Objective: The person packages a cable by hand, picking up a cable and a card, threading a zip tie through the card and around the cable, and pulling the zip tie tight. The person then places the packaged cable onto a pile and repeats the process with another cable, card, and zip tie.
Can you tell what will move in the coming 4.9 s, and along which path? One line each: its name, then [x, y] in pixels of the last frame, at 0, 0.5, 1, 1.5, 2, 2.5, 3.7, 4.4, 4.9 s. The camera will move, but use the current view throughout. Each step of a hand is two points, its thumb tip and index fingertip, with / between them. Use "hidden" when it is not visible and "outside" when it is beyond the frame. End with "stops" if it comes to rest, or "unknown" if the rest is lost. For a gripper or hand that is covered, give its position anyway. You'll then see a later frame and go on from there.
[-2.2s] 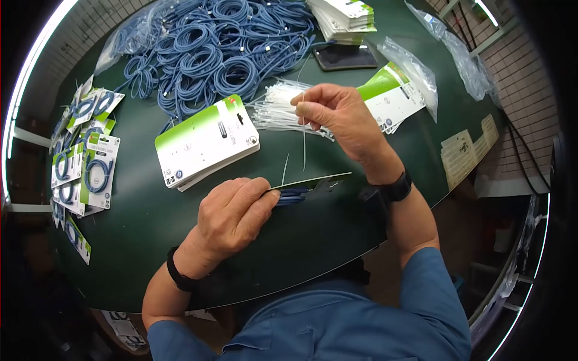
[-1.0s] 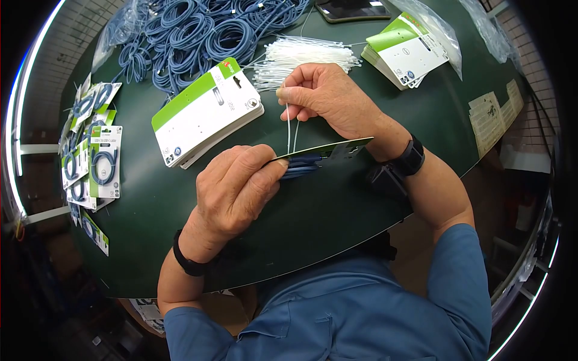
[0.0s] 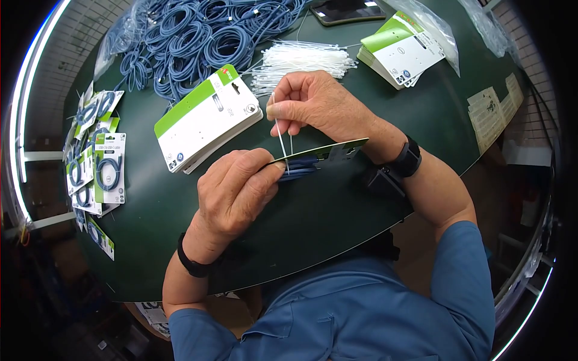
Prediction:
green and white packaging card: [314, 153] [308, 155] [303, 165] [289, 180] [285, 180] [287, 182] [288, 187] [287, 182] [293, 192]
coiled blue cable: [298, 169] [298, 169] [300, 176] [281, 184] [279, 180] [280, 179] [282, 185] [281, 185] [287, 194]
white zip tie: [280, 137] [295, 173] [303, 172] [270, 130] [259, 147] [256, 145] [261, 166] [254, 126] [272, 152]
left hand: [275, 173]/[276, 165] [276, 174]/[275, 166] [277, 178]/[278, 173] [260, 174]/[258, 158] [261, 169]/[256, 157] [263, 168]/[259, 156] [267, 173]/[264, 163] [265, 179]/[270, 153] [273, 181]/[266, 162]
right hand: [271, 113]/[274, 114] [280, 148]/[278, 139] [277, 154]/[269, 144] [284, 124]/[274, 104] [263, 151]/[260, 140] [257, 137]/[253, 135] [262, 154]/[244, 149] [274, 127]/[265, 113] [271, 146]/[266, 138]

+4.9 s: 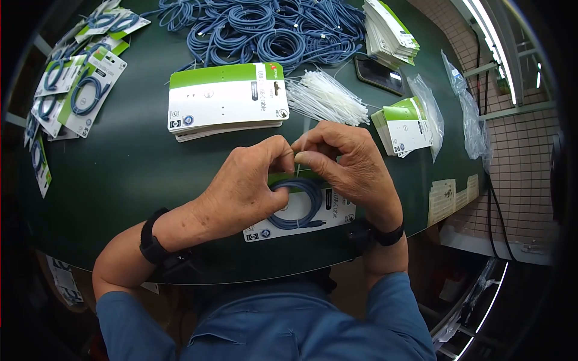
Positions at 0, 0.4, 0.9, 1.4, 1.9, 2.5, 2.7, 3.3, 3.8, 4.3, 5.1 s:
green and white packaging card: [300, 204] [298, 204] [292, 201] [289, 196] [287, 192] [286, 192] [286, 192] [286, 192] [307, 189] [307, 191] [315, 192]
coiled blue cable: [294, 204] [293, 202] [288, 200] [287, 193] [284, 193] [282, 192] [282, 192] [282, 196] [287, 192] [288, 195] [303, 199]
white zip tie: [299, 162] [301, 162] [301, 193] [299, 171] [300, 174] [300, 171] [300, 172] [290, 176] [284, 165] [288, 169] [298, 169]
left hand: [282, 188]/[286, 168] [281, 187]/[291, 169] [284, 179]/[296, 170] [274, 180]/[292, 164] [265, 179]/[290, 162] [266, 178]/[289, 161] [268, 178]/[289, 162] [272, 182]/[294, 168] [256, 172]/[285, 155] [258, 177]/[288, 159] [281, 201]/[313, 185]
right hand: [302, 157]/[299, 148] [300, 173]/[290, 160] [304, 198]/[290, 188] [308, 191]/[301, 185] [306, 199]/[318, 202] [298, 188]/[315, 190] [299, 186]/[313, 186] [304, 201]/[296, 193] [351, 122]/[349, 112] [325, 177]/[298, 157] [307, 161]/[308, 161]

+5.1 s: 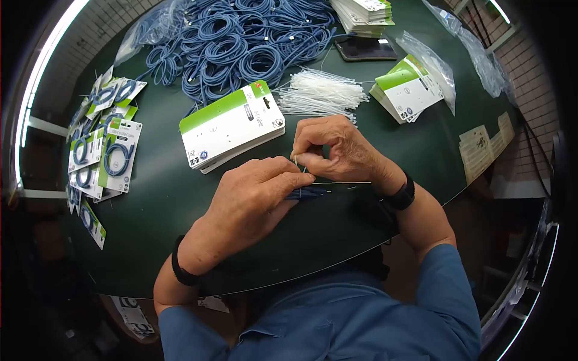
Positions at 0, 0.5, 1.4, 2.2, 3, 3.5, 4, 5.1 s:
green and white packaging card: [316, 184] [317, 186] [285, 140] [273, 128] [285, 129] [295, 124] [295, 137] [296, 128]
coiled blue cable: [307, 193] [309, 192] [277, 160] [271, 150] [288, 158] [290, 150] [300, 152] [299, 143]
white zip tie: [299, 168] [293, 160] hidden hidden hidden hidden [280, 151] [278, 143]
left hand: [291, 200]/[310, 178] [296, 193]/[306, 179] [274, 156]/[266, 129] [260, 130]/[251, 110] [285, 142]/[287, 127] [283, 144]/[279, 120] [265, 142]/[270, 109] [282, 137]/[266, 97]
right hand: [305, 158]/[306, 157] [301, 156]/[304, 156] [289, 142]/[300, 97] [302, 126]/[303, 82] [289, 143]/[283, 121] [305, 120]/[293, 107] [310, 110]/[285, 106] [310, 115]/[296, 108]

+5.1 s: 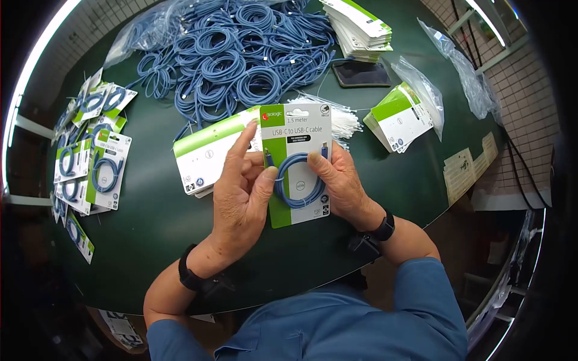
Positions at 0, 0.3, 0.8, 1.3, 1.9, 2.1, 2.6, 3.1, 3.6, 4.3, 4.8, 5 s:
green and white packaging card: [297, 165] [298, 164] [295, 167] [301, 163] [309, 166] [314, 166] [317, 171] [314, 159] [293, 176] [305, 162] [302, 159] [300, 157]
coiled blue cable: [300, 180] [300, 182] [298, 183] [302, 183] [311, 185] [315, 187] [320, 190] [316, 176] [288, 187] [306, 172] stops
white zip tie: [279, 180] [279, 180] [276, 181] hidden hidden hidden hidden [293, 171] hidden hidden hidden hidden
left hand: [285, 176]/[271, 133] [273, 158]/[278, 144] [274, 159]/[278, 160] [289, 180]/[289, 167] [297, 182]/[293, 165] [312, 200]/[300, 170] [315, 207]/[296, 177] [315, 195]/[313, 177] [274, 181]/[280, 129] [297, 164]/[283, 139] [302, 166]/[307, 146] [302, 162]/[299, 145]
right hand: [312, 153]/[296, 141] [312, 155]/[297, 141] [305, 160]/[295, 145] [309, 158]/[296, 147] [319, 158]/[304, 146] [326, 156]/[308, 141] [332, 159]/[311, 143] [328, 147]/[316, 125] [329, 193]/[368, 145] [324, 176]/[321, 146] [320, 178]/[317, 147] [315, 174]/[315, 150]

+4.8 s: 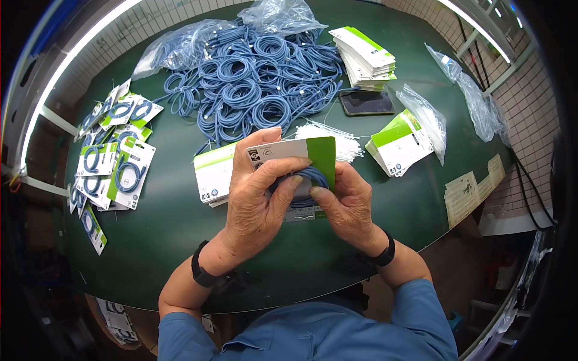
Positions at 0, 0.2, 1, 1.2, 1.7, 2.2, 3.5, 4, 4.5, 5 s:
green and white packaging card: [298, 176] [297, 175] [295, 175] [294, 176] [297, 175] [291, 180] [285, 184] [253, 152] [228, 134] [221, 149]
coiled blue cable: [299, 186] [298, 186] [298, 185] [296, 187] [300, 184] [293, 187] [287, 184] [255, 158] [242, 148] [237, 146]
white zip tie: hidden hidden hidden hidden hidden hidden hidden [283, 154] [262, 134] [235, 110]
left hand: [298, 182]/[301, 165] [298, 178]/[295, 165] [289, 178]/[283, 172] [293, 175]/[287, 170] [294, 171]/[284, 135] [286, 180]/[283, 166] [278, 172]/[279, 165] [233, 151]/[239, 136] [205, 143]/[216, 130] [219, 160]/[220, 140]
right hand: [313, 193]/[312, 167] [310, 190]/[311, 170] [307, 188]/[308, 166] [305, 191]/[307, 168] [314, 185]/[313, 163] [305, 187]/[303, 168] [302, 204]/[291, 199] [332, 153]/[338, 147] [316, 165]/[320, 164] [316, 165]/[320, 164]

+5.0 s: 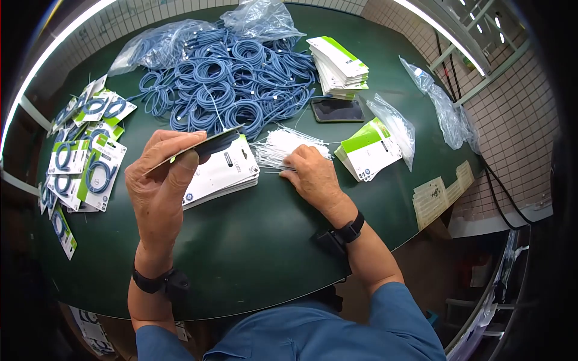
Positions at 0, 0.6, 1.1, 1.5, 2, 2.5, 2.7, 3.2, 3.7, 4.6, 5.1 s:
green and white packaging card: [199, 147] [221, 149] [232, 151] [236, 149] [241, 154] [241, 165] [243, 166] [243, 167] [251, 173] [261, 199] [269, 209]
coiled blue cable: [215, 145] hidden hidden hidden hidden hidden hidden hidden hidden [264, 203] [268, 209]
white zip tie: [215, 108] hidden hidden hidden hidden hidden hidden hidden hidden [287, 204] hidden
white zip tie: hidden hidden hidden [302, 159] [308, 186] [310, 217] [306, 218] [309, 213] [293, 212] [260, 186] [270, 187]
left hand: [196, 158]/[198, 138] [223, 163]/[220, 141] [237, 170]/[232, 148] [244, 171]/[237, 153] [252, 179]/[244, 168] [254, 189]/[240, 187] [254, 191]/[240, 190] [254, 192]/[241, 191] [261, 202]/[255, 199] [242, 168]/[256, 158] [258, 179]/[266, 170]
right hand: [287, 170]/[291, 168] [291, 161]/[292, 160] [296, 158]/[297, 154] [306, 155]/[306, 152] [302, 174]/[303, 172] [288, 213]/[295, 206] [285, 214]/[291, 207] [285, 209]/[291, 201] [281, 209]/[277, 201] [299, 189]/[303, 170] [275, 197]/[268, 193]

